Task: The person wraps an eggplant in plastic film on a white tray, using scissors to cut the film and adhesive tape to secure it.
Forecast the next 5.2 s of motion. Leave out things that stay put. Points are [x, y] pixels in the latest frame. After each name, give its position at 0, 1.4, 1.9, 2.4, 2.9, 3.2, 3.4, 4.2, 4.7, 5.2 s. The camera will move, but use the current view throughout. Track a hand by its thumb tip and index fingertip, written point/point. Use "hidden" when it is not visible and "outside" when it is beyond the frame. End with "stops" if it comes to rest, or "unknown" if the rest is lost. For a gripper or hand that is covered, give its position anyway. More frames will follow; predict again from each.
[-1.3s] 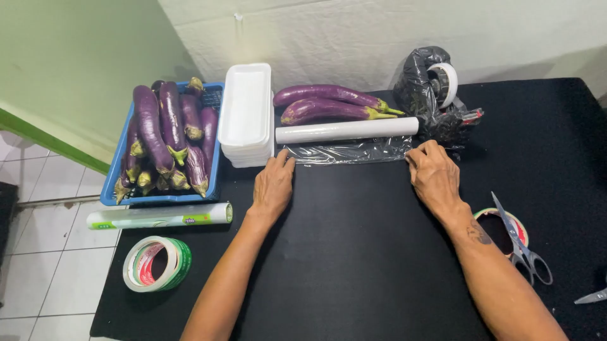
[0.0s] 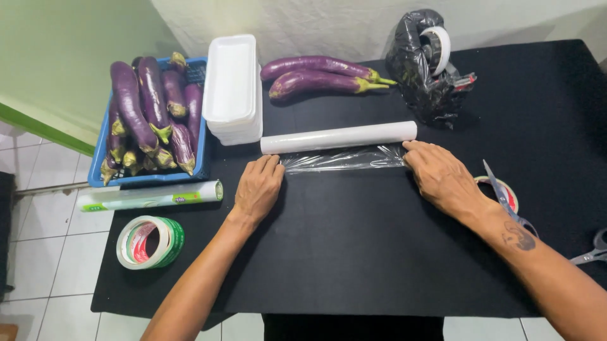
white roll of clear plastic film: [339, 137] [350, 261] [345, 242] [340, 201] [337, 196] [336, 164] [336, 163] [334, 141] [334, 135] [331, 109]
left hand: [279, 169]/[278, 171] [296, 340]/[295, 313] outside/[382, 314] outside/[391, 306] [338, 290]/[346, 247] [339, 291]/[356, 243] [353, 282]/[362, 250] [383, 276]/[387, 245] [337, 197]/[331, 167] [336, 198]/[335, 165]
right hand: [407, 162]/[411, 162] [440, 338]/[435, 321] [337, 281]/[349, 227] [327, 170]/[344, 146] [317, 209]/[333, 169] [324, 129]/[347, 107] [323, 129]/[346, 111] [329, 110]/[352, 88] [321, 141]/[339, 106] [324, 77]/[350, 55]

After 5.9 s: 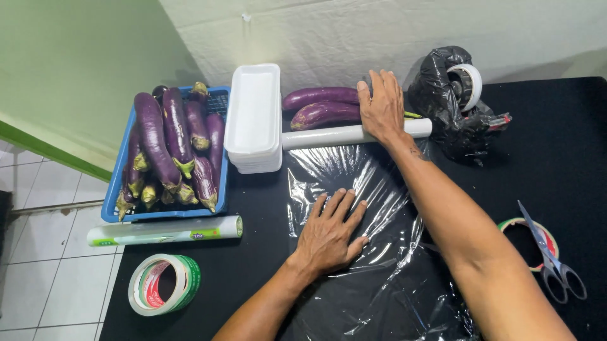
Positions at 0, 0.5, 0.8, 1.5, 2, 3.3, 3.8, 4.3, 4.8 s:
left hand: [368, 239]/[366, 204] [353, 191]/[353, 167] [372, 161]/[381, 139] [378, 166]/[382, 136] [373, 166]/[370, 138] outside outside outside outside/[339, 328]
right hand: [360, 84]/[371, 72] [480, 300]/[482, 301] [481, 327]/outside outside outside [364, 136]/[371, 126] [481, 315]/[476, 300] outside outside

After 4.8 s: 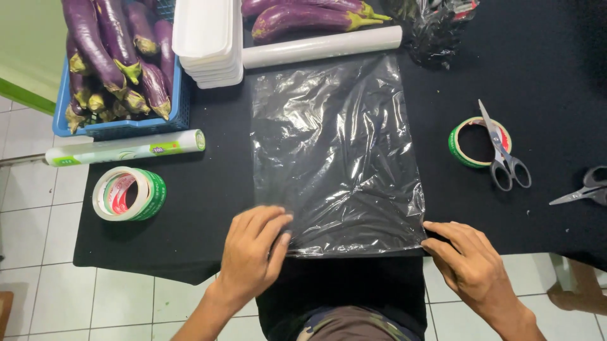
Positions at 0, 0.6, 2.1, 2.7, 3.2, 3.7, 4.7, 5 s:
white foam tray: [204, 19] [204, 19] [204, 19] [204, 19] outside [317, 78] [286, 105] [302, 135]
long curved purple eggplant: [92, 45] [92, 45] [92, 45] [92, 45] [92, 45] [92, 42] [314, 121] [300, 146]
left hand: [286, 233]/[289, 218] [356, 126]/[346, 89] [329, 236]/[307, 184] [230, 82]/[200, 55] [168, 1]/[156, 1] [108, 20]/outside [262, 138]/[278, 76] [304, 134]/[304, 142]
right hand: [433, 248]/[428, 244] [440, 254]/[433, 250] [318, 77]/[326, 37] [314, 60]/[326, 26] [307, 52]/[310, 9] [345, 11]/[344, 15] [311, 51]/[309, 69] [302, 63]/[314, 84]

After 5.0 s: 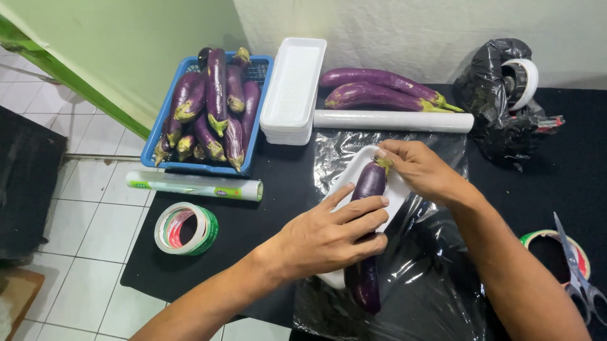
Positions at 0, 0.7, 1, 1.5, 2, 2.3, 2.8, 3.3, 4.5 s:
white foam tray: [360, 214] [351, 231] [315, 195] [312, 193] [322, 191] [320, 193] [322, 199] [288, 233] [232, 265]
long curved purple eggplant: [362, 232] [359, 246] [326, 206] [324, 182] [336, 173] [334, 176] [334, 189] [300, 223] [244, 253]
left hand: [375, 231]/[373, 239] [372, 226]/[367, 201] [320, 163]/[315, 169] [300, 168]/[311, 151] [317, 175]/[319, 156] [316, 172]/[317, 155] [267, 180]/[281, 164] [253, 217]/[260, 209] [197, 250]/[202, 243]
right hand: [375, 151]/[382, 170] [342, 202]/[340, 191] [336, 232]/[332, 188] [333, 205]/[337, 167] [350, 175]/[345, 157] [345, 177]/[347, 165] [344, 201]/[344, 179] [353, 234]/[362, 202] [341, 306]/[347, 307]

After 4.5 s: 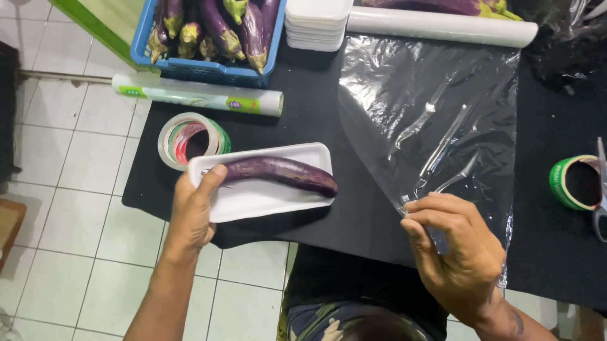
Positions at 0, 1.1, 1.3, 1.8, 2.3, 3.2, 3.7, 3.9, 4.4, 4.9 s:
white foam tray: [263, 183] [427, 166] [427, 166] [426, 165] [430, 161] [430, 151] [430, 151] [430, 151] [431, 150] [434, 147]
long curved purple eggplant: [277, 170] [440, 158] [440, 158] [437, 156] [443, 152] [443, 140] stops
left hand: [222, 165]/[223, 161] [330, 118]/[343, 145] [352, 168]/[349, 176] [349, 164]/[347, 169] [359, 164]/[359, 170] [356, 139]/[355, 150] [342, 173]/[344, 186] [348, 173]/[345, 184] [363, 181]/[359, 193] [352, 168]/[347, 179]
right hand: [406, 220]/[412, 220] [353, 228]/[355, 244] [338, 249]/[345, 238] [505, 193]/[498, 189] [513, 182]/[502, 184] [559, 176]/[542, 190] [526, 200]/[516, 212] [524, 197]/[515, 209] [532, 182]/[512, 190] [553, 181]/[542, 191]

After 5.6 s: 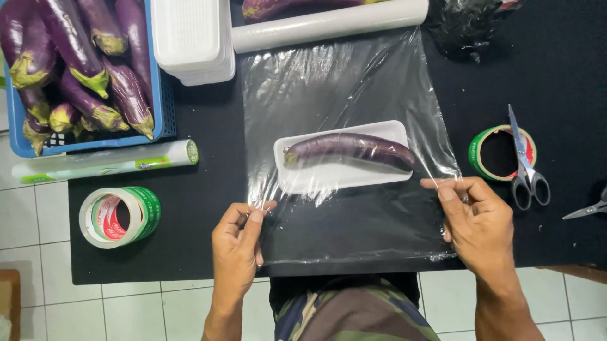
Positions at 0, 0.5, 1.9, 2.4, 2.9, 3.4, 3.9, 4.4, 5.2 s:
white roll of clear plastic film: [330, 25] [330, 25] [330, 25] [330, 25] [330, 25] [330, 25] [330, 25] [330, 25] [328, 45]
white foam tray: [343, 158] [343, 158] [342, 159] [345, 120] [340, 102] [351, 115] [345, 164] stops
long curved purple eggplant: [350, 147] [350, 147] [350, 143] [347, 108] [353, 104] [359, 99] [349, 154] [356, 154] [356, 154]
left hand: [256, 212]/[259, 222] [263, 217]/[272, 227] [324, 194]/[327, 132] [305, 144]/[297, 87] [275, 130]/[295, 73] [268, 116]/[308, 103] [314, 197]/[308, 175] [315, 202]/[304, 197] [364, 51]/[360, 25]
right hand: [444, 186]/[437, 193] [434, 192]/[430, 201] [377, 188]/[370, 126] [396, 137]/[382, 86] [398, 120]/[391, 59] [407, 117]/[411, 83] [401, 183]/[405, 152] [442, 143]/[443, 134] [417, 106]/[410, 110]

